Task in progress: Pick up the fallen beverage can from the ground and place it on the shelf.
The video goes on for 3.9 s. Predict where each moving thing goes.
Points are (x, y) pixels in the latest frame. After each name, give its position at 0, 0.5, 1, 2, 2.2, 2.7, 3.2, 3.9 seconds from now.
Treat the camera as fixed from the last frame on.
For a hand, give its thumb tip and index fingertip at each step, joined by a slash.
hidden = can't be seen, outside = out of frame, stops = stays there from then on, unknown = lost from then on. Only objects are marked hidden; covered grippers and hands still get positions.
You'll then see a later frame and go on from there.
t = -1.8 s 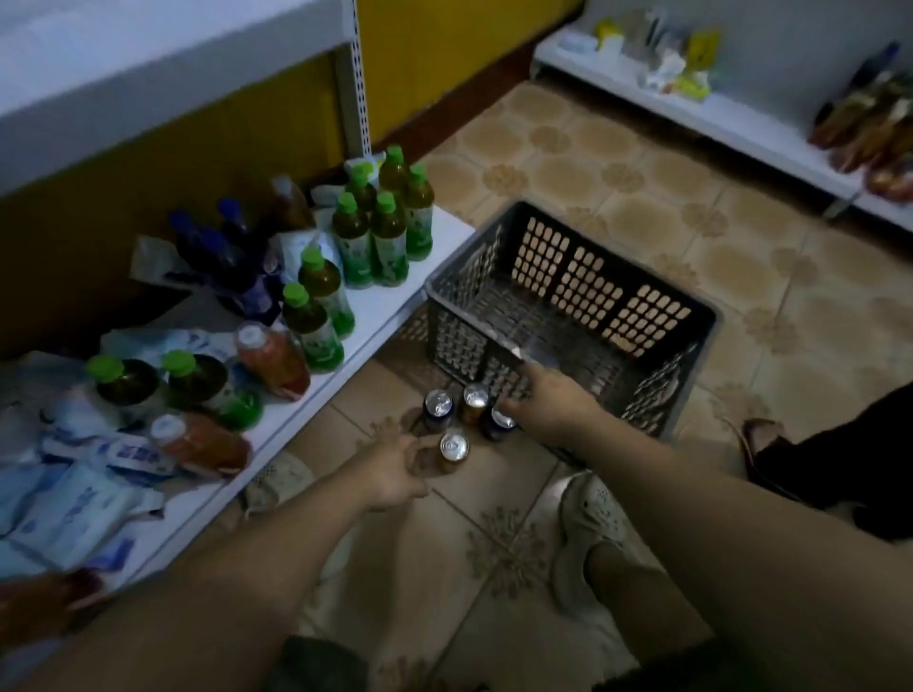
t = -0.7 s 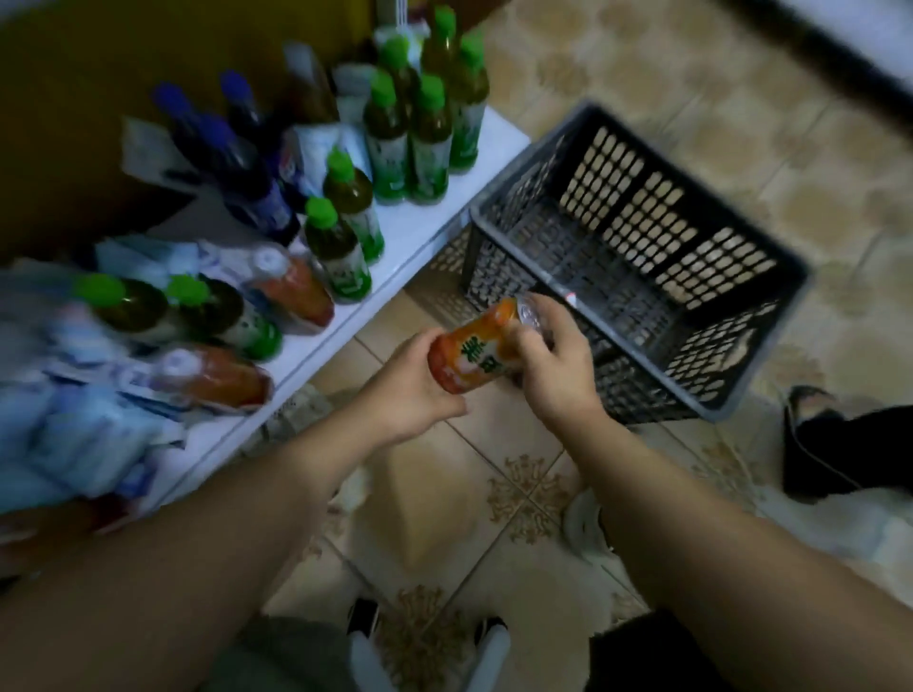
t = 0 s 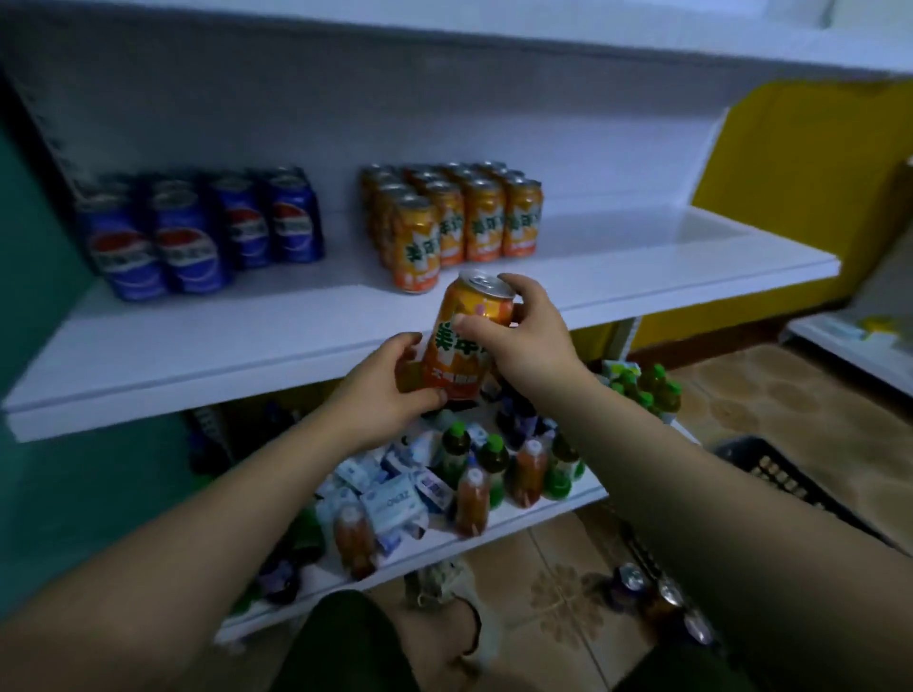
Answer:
orange Mirinda can: (466, 338) (436, 263) (440, 226) (409, 222) stops
blue Pepsi can: (690, 631) (690, 631) (690, 631) (690, 631) (690, 631) (690, 631) (672, 601) (685, 455)
left hand: (448, 388)/(424, 333) (379, 319)/(348, 298) (395, 311)/(364, 283) (634, 443)/(616, 393) (695, 563)/(671, 539) (668, 584)/(661, 567) (640, 607)/(629, 582) (673, 500)/(663, 450)
right hand: (454, 315)/(494, 273) (420, 248)/(458, 202) (429, 223)/(455, 187) (644, 339)/(671, 314) (737, 455)/(763, 435) (711, 580)/(729, 581) (658, 592)/(687, 587) (695, 445)/(705, 445)

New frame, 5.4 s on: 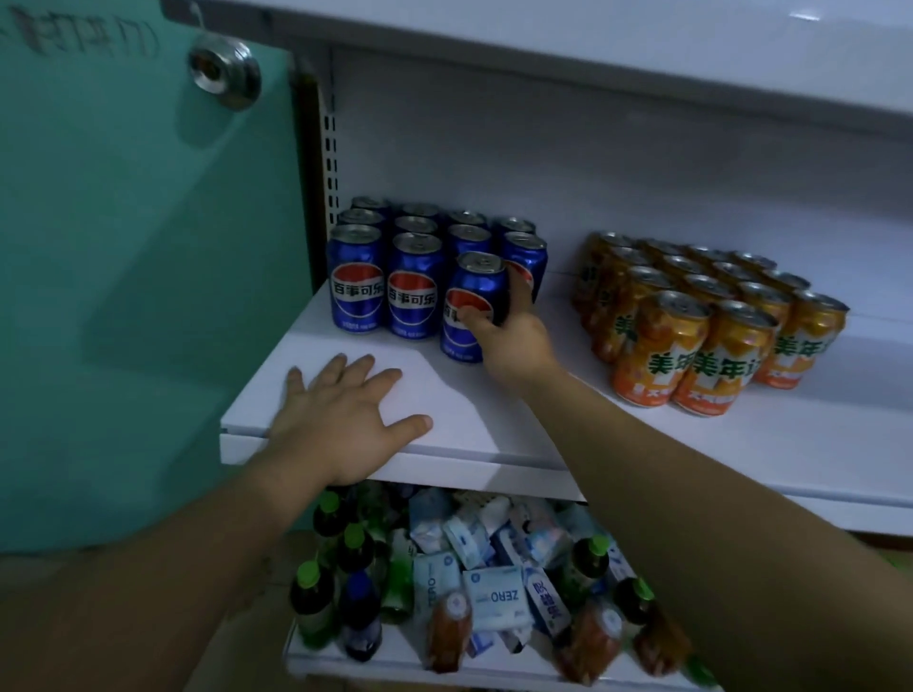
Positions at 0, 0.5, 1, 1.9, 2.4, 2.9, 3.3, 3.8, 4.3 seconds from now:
blue Pepsi can: outside outside outside outside outside outside outside (759, 481) (555, 355)
left hand: (426, 412)/(397, 357) (425, 412)/(397, 362) (700, 507)/(658, 422) outside outside outside outside (623, 468)/(589, 429) (461, 410)/(434, 362)
right hand: (466, 304)/(507, 264) (454, 303)/(486, 278) (747, 365)/(782, 322) outside outside outside outside (740, 429)/(781, 378) (538, 343)/(583, 296)

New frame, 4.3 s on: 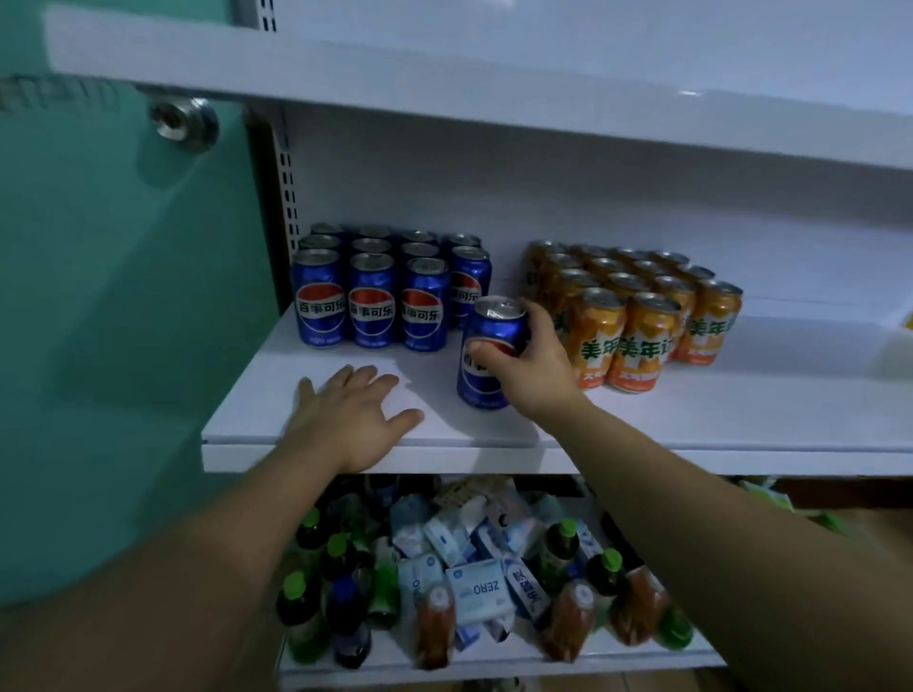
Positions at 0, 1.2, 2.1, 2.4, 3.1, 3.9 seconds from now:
blue Pepsi can: (492, 352) (449, 315) stops
left hand: (418, 407)/(394, 369) (399, 421)/(368, 385) outside outside outside outside/(798, 676)
right hand: (478, 343)/(514, 302) (500, 322)/(522, 282) outside outside outside (863, 669)/(874, 671)

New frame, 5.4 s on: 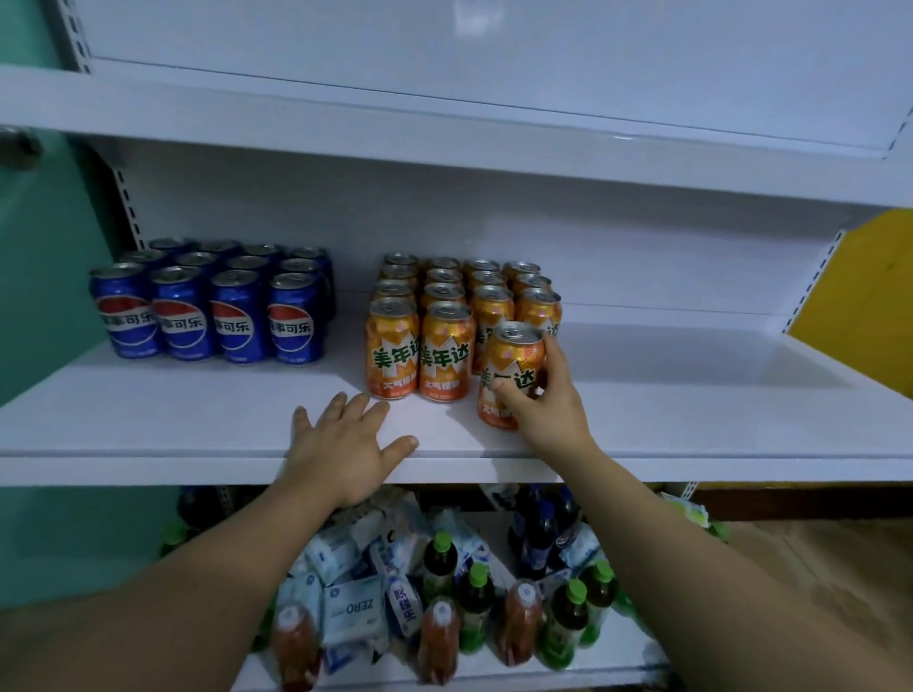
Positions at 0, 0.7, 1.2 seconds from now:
orange Mirinda can: (511, 375) (498, 355) (495, 355)
right hand: (494, 377)/(537, 325) (480, 359)/(519, 310) (477, 358)/(518, 312)

